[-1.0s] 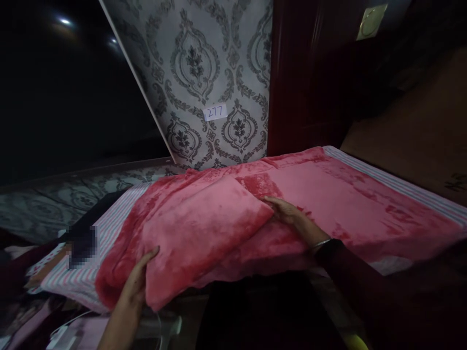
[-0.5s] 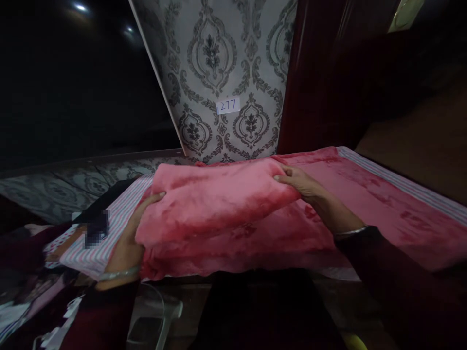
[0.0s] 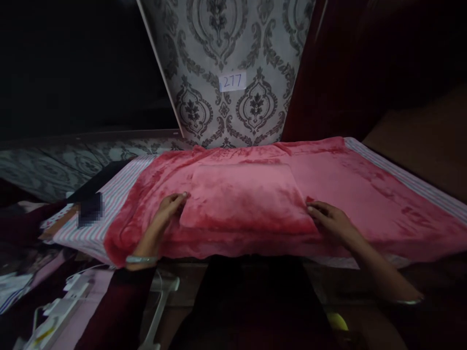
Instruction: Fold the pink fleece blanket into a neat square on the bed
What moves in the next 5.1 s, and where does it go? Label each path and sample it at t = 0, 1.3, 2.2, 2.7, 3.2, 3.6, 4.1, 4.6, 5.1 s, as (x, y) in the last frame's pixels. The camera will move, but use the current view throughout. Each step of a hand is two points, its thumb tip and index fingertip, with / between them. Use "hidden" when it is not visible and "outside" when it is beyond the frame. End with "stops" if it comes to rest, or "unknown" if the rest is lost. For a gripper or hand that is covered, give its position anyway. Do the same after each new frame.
left hand: (190, 196)/(189, 202) (200, 176)/(204, 166) (205, 171)/(201, 164) (204, 197)/(195, 178) (198, 207)/(189, 195) (217, 193)/(210, 176) (241, 212)/(238, 192) (236, 209)/(231, 192) (214, 210)/(206, 194)
right hand: (304, 209)/(302, 208) (287, 178)/(282, 164) (284, 171)/(287, 163) (292, 197)/(296, 178) (297, 209)/(302, 194) (278, 197)/(280, 175) (254, 209)/(251, 193) (254, 208)/(252, 193) (243, 214)/(238, 198)

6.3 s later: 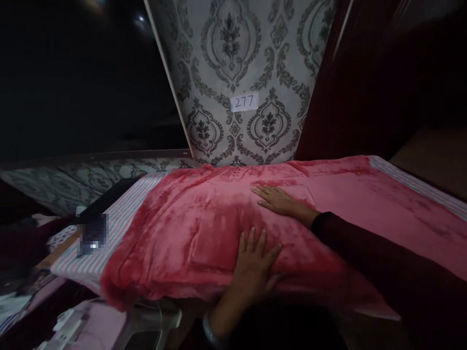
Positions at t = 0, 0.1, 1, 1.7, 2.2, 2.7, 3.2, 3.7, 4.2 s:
left hand: (280, 275)/(282, 245) (279, 276)/(279, 246) (253, 272)/(249, 242) (228, 254)/(222, 233) (225, 253)/(221, 232) (222, 246)/(218, 228) (333, 286)/(334, 253) (331, 289)/(338, 262) (335, 294)/(342, 263)
right hand: (258, 202)/(252, 191) (255, 202)/(249, 190) (226, 201)/(224, 190) (207, 211)/(208, 196) (209, 197)/(209, 190) (264, 233)/(255, 214) (323, 209)/(306, 196) (280, 197)/(274, 187) (286, 184)/(282, 180)

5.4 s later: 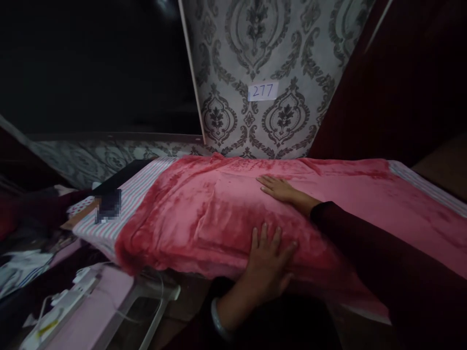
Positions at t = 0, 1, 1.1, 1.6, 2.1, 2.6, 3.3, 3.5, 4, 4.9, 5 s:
left hand: (294, 275)/(295, 241) (243, 239)/(237, 215) (244, 239)/(236, 215) (242, 237)/(236, 214) (241, 235)/(235, 214) (260, 247)/(258, 224) (267, 259)/(270, 231) (263, 258)/(268, 230) (300, 205)/(305, 194) (307, 186)/(305, 176) (308, 185)/(306, 177)
right hand: (260, 188)/(257, 179) (222, 185)/(221, 178) (223, 184)/(221, 178) (217, 200)/(214, 189) (217, 188)/(216, 178) (249, 199)/(244, 188) (249, 184)/(248, 174) (261, 210)/(255, 197) (278, 243)/(267, 223) stops

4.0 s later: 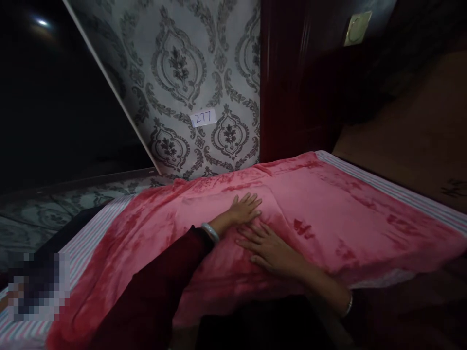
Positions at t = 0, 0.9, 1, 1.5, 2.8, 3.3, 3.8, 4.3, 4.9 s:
left hand: (259, 212)/(262, 200) (262, 192)/(260, 184) (262, 192)/(260, 184) (246, 213)/(250, 201) (208, 215)/(211, 203) (198, 209)/(200, 199) (197, 219)/(200, 207) (205, 210)/(208, 200) (270, 199)/(269, 190)
right hand: (247, 259)/(233, 242) (249, 257)/(236, 240) (249, 256)/(237, 240) (232, 262)/(219, 248) (201, 285)/(186, 267) (198, 284)/(185, 263) (176, 302)/(163, 283) (214, 287)/(202, 265) (257, 268)/(247, 244)

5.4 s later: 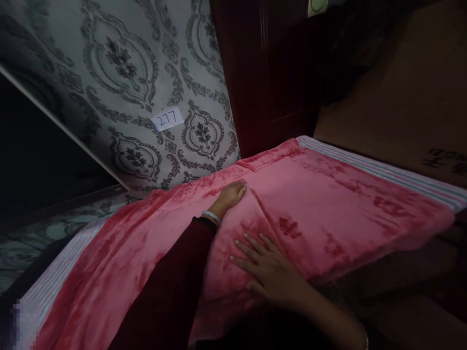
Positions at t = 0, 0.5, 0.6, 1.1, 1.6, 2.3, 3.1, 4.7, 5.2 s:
left hand: (246, 188)/(246, 182) (224, 208)/(228, 199) (222, 214)/(225, 202) (215, 207)/(219, 198) (182, 230)/(186, 214) (171, 221)/(174, 212) (164, 285)/(170, 262) (135, 251)/(124, 231) (149, 261)/(144, 250)
right hand: (243, 286)/(229, 259) (212, 301)/(196, 278) (207, 302)/(190, 280) (213, 298)/(194, 279) (160, 340)/(147, 316) (159, 347)/(141, 321) (256, 279)/(244, 256) (256, 203)/(254, 181) (258, 214)/(257, 200)

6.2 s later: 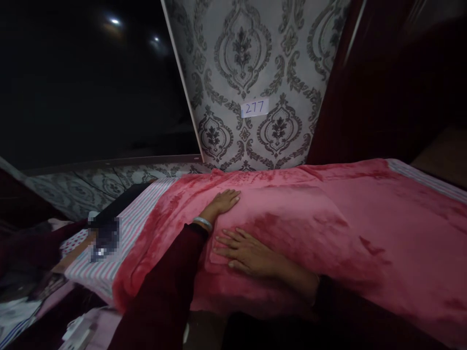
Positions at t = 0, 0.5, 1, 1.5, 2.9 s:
left hand: (239, 198)/(240, 193) (255, 201)/(259, 193) (255, 202)/(255, 193) (292, 216)/(295, 201) (318, 198)/(314, 188)
right hand: (227, 266)/(212, 251) (241, 269)/(227, 251) (252, 272)/(236, 253) (274, 262)/(260, 243) (305, 255)/(290, 235)

